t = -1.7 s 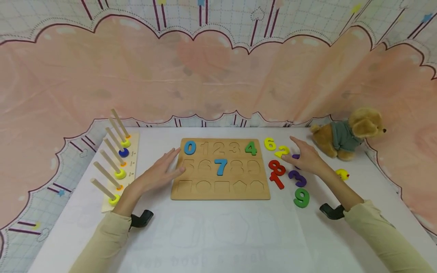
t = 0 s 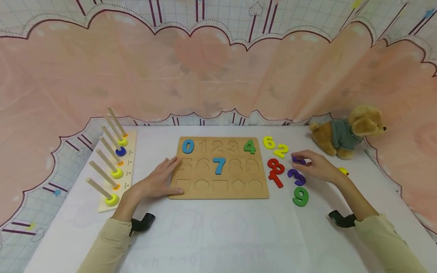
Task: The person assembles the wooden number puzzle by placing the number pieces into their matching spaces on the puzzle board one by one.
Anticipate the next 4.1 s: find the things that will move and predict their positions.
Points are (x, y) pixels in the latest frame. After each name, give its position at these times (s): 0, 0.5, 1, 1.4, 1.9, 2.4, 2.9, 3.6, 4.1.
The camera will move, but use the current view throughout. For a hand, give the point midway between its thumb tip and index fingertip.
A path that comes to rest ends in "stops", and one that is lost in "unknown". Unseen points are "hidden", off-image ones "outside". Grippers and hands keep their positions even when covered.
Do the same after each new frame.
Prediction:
purple number 3 piece: (297, 177) (297, 177) (297, 177) (297, 177) (297, 177) (298, 177) (298, 176) (277, 161) (258, 164)
right hand: (287, 161) (291, 155) (291, 164) (291, 173) (292, 177) (290, 179) (292, 178) (270, 162) (252, 165)

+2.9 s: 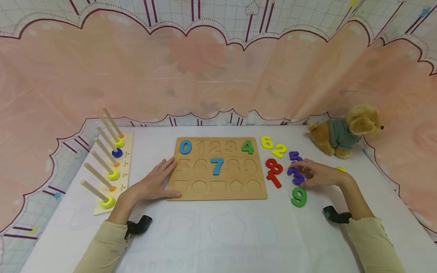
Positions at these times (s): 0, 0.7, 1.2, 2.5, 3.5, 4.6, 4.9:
purple number 3 piece: (296, 176) (274, 161) (256, 164) (234, 146) (230, 147) stops
right hand: (290, 178) (268, 162) (250, 165) (227, 147) (225, 147) (248, 156) (272, 168)

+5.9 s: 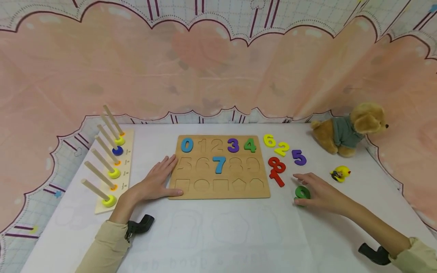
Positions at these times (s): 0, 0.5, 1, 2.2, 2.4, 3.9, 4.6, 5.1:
green number 9 piece: (302, 195) (302, 195) (302, 195) (290, 178) (281, 175) (253, 164) stops
right hand: (288, 189) (291, 194) (293, 196) (280, 179) (273, 175) (244, 165) (243, 165) (266, 160)

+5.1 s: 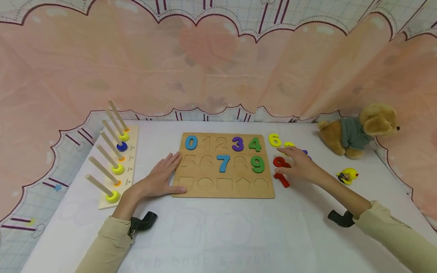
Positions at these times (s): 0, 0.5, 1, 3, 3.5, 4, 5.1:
red number 1 piece: (282, 180) (282, 180) (282, 180) (282, 180) (282, 178) (280, 170) (235, 155)
right hand: (271, 160) (278, 161) (276, 162) (275, 179) (274, 179) (271, 172) (227, 156)

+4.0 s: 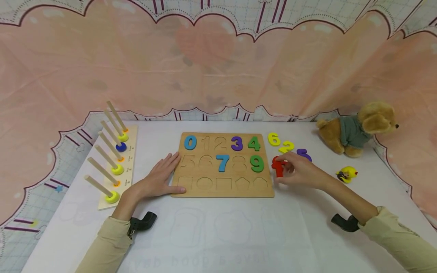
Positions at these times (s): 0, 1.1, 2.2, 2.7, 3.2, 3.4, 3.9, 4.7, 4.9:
red number 1 piece: (279, 169) (233, 154) (206, 142) stops
right hand: (270, 171) (226, 156) (197, 145) (223, 159) (278, 180) (283, 179) (288, 175) (289, 158) (287, 150)

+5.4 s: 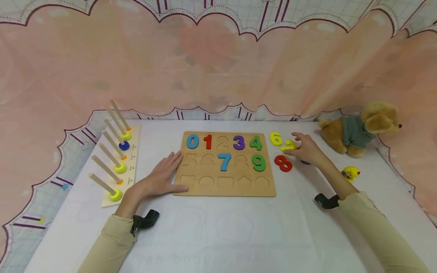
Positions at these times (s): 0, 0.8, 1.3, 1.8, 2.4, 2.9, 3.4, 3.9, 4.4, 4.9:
yellow number 2 piece: (289, 146) (288, 146) (291, 142) (268, 146) (249, 146) (227, 138) (221, 142) stops
right hand: (283, 143) (284, 148) (286, 143) (262, 147) (243, 146) (220, 140) (216, 143) (215, 143) (222, 136) (270, 149)

